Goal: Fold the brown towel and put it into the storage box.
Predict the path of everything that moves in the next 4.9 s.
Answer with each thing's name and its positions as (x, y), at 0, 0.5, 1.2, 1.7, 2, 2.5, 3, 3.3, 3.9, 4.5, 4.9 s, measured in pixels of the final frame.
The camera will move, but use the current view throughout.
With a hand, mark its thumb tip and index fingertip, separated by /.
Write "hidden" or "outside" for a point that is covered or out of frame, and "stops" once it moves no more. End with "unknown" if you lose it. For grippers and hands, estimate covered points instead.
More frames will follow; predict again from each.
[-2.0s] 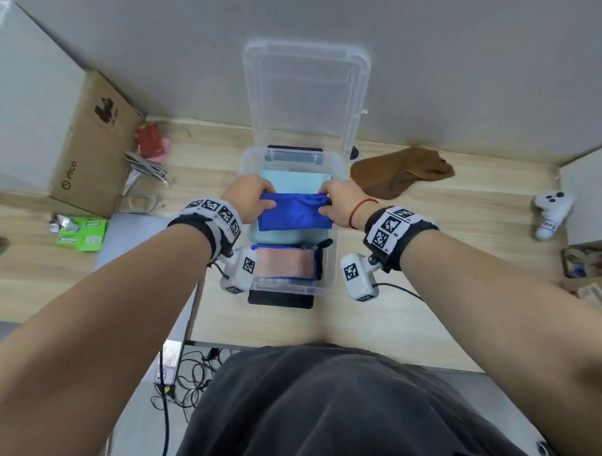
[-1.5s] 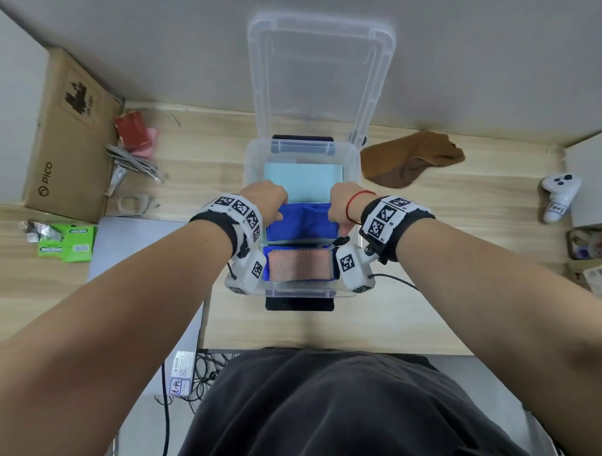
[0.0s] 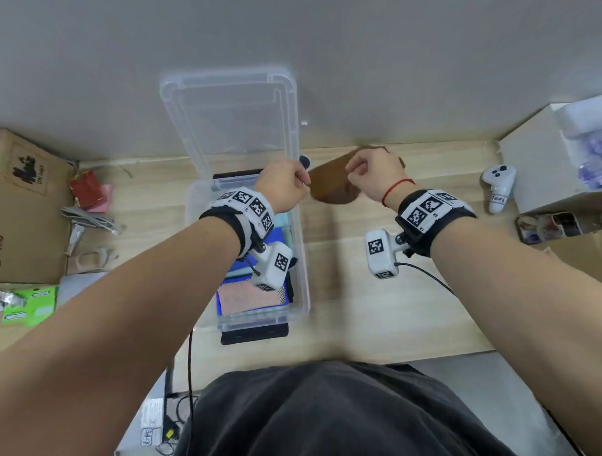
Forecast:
brown towel: (336, 179) (336, 179) (376, 169) (372, 206) (394, 217) (411, 249) (418, 257) (425, 232) (405, 213) (414, 223) (390, 262)
left hand: (305, 186)/(309, 186) (358, 208)/(346, 171) (356, 196)/(352, 191) (377, 181)/(376, 176) (388, 182)/(383, 181) (403, 218)/(386, 247) (360, 274)/(359, 269) (377, 263)/(368, 237) (367, 178)/(363, 188) (375, 222)/(374, 233) (365, 292)/(357, 298)
right hand: (354, 173)/(347, 171) (408, 209)/(401, 207) (392, 192)/(389, 187) (390, 192)/(391, 189) (418, 181)/(413, 188) (471, 191)/(486, 217) (532, 193)/(533, 215) (507, 187)/(523, 214) (501, 166)/(504, 190) (482, 224)/(487, 243) (449, 287)/(455, 301)

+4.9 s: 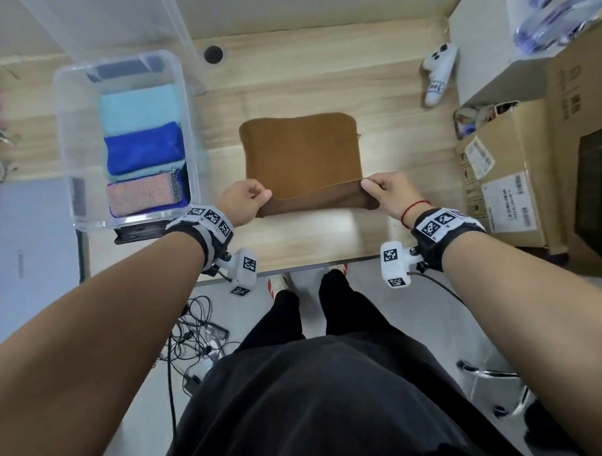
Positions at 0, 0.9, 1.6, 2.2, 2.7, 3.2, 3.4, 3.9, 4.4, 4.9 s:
brown towel: (304, 162) (303, 150) (301, 150) (302, 148) (322, 156) (310, 151) (312, 151) (306, 150) (286, 151) (285, 152)
left hand: (270, 190)/(264, 198) (251, 118)/(249, 124) (255, 124)/(245, 122) (258, 129)/(242, 110) (282, 176)/(297, 161) (364, 206)/(347, 188) (360, 187)/(342, 181) (330, 188)/(328, 181) (266, 169)/(271, 172) (258, 156)/(265, 165)
right hand: (362, 183)/(369, 198) (349, 125)/(351, 130) (347, 120)/(353, 113) (338, 140)/(347, 136) (364, 166)/(366, 157) (362, 149)/(369, 133) (366, 155)/(374, 139) (363, 152)/(357, 147) (300, 134)/(296, 130) (285, 119)/(287, 118)

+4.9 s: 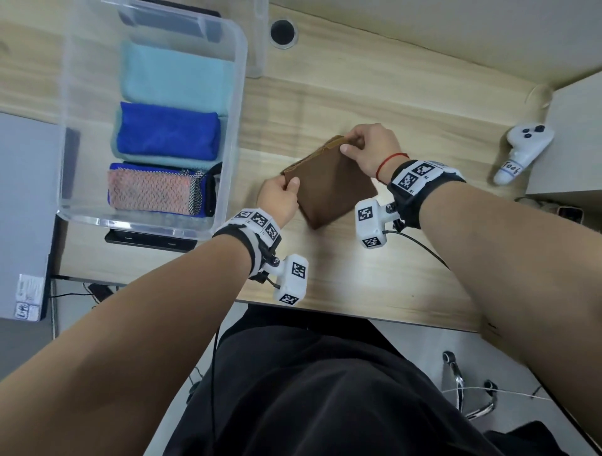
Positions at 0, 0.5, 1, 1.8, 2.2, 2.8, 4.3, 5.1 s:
brown towel: (328, 181) (326, 180) (334, 179) (332, 196) (339, 186) (333, 189) (288, 154) (177, 75)
left hand: (298, 177)/(302, 189) (295, 183)/(279, 170) (318, 187)/(300, 175) (303, 234)/(314, 219) (322, 192)/(317, 191) (318, 165)/(298, 178) (262, 138)/(262, 129) (121, 53)/(136, 44)
right hand: (342, 146)/(344, 143) (347, 144)/(353, 131) (326, 227)/(337, 200) (357, 232)/(347, 220) (367, 203)/(373, 217) (366, 191)/(371, 195) (316, 139)/(330, 142) (200, 74)/(195, 63)

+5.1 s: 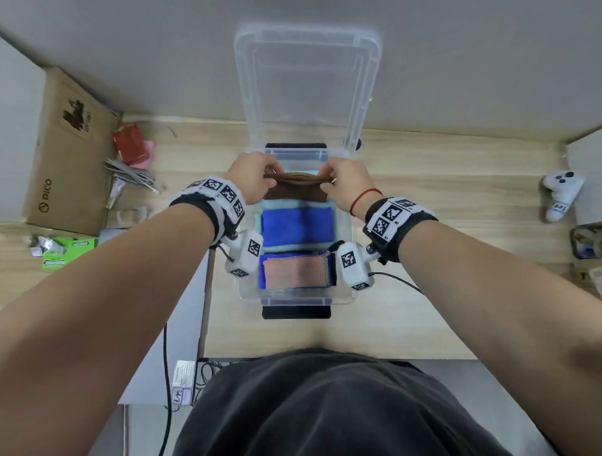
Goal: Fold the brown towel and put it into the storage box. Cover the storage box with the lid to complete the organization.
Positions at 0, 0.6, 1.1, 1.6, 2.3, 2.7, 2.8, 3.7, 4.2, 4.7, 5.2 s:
dark blue towel: (297, 227) (297, 227) (297, 227) (297, 227) (297, 227) (297, 227) (297, 227) (297, 227) (297, 227) (297, 227) (367, 239)
brown towel: (297, 186) (297, 190) (297, 188) (300, 186) (300, 186) (300, 186) (300, 186) (300, 186) (300, 186) (300, 186) (392, 217)
clear plastic lid: (307, 87) (307, 87) (307, 87) (307, 87) (282, 119) (381, 140) (418, 140) (344, 205) (302, 226) (309, 227) (364, 240)
clear plastic storage box: (297, 228) (297, 228) (297, 228) (297, 228) (297, 228) (297, 228) (297, 228) (297, 228) (297, 228) (305, 231) (363, 243)
left hand: (273, 181)/(281, 173) (275, 175)/(281, 171) (263, 171)/(275, 169) (267, 164)/(271, 165) (271, 138)/(243, 134) (325, 204)/(287, 172) (360, 211)/(319, 172) (285, 212)/(280, 224) (235, 219)/(233, 209) (254, 191)/(248, 180) (369, 180)/(372, 166)
right hand: (325, 185)/(320, 178) (322, 168)/(323, 178) (322, 164)/(322, 165) (333, 148)/(330, 152) (335, 134)/(347, 125) (448, 152)/(474, 153) (489, 162)/(514, 165) (410, 133)/(416, 139) (343, 180)/(358, 183) (352, 188)/(362, 208) (418, 210)/(440, 200)

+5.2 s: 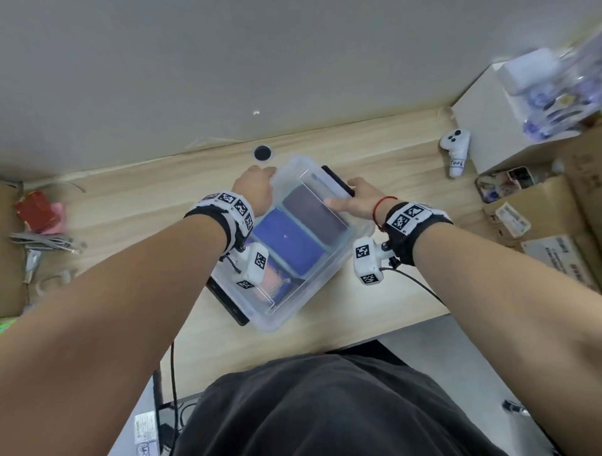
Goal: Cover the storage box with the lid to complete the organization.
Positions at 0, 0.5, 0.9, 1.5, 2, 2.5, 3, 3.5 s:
dark blue towel: (290, 241) (302, 254) (303, 254) (242, 223) (241, 224) (225, 216) (182, 189) (176, 185)
brown towel: (314, 212) (319, 215) (319, 215) (279, 208) (278, 208) (266, 204) (225, 180) (220, 176)
clear plastic lid: (290, 242) (300, 247) (299, 245) (240, 215) (237, 216) (224, 207) (179, 181) (173, 176)
clear plastic storage box: (288, 245) (299, 250) (299, 249) (240, 220) (239, 221) (224, 212) (178, 186) (172, 181)
left hand: (271, 186)/(274, 172) (327, 233)/(288, 167) (323, 230)/(289, 165) (192, 238)/(139, 232) (189, 238)/(149, 237) (183, 223)/(131, 213) (168, 201)/(110, 169) (162, 186)/(112, 170)
right hand: (323, 202)/(347, 186) (319, 218)/(350, 190) (319, 217)/(347, 190) (270, 197)/(312, 172) (268, 198)/(309, 170) (253, 201)/(296, 167) (208, 185)/(245, 138) (210, 172)/(243, 134)

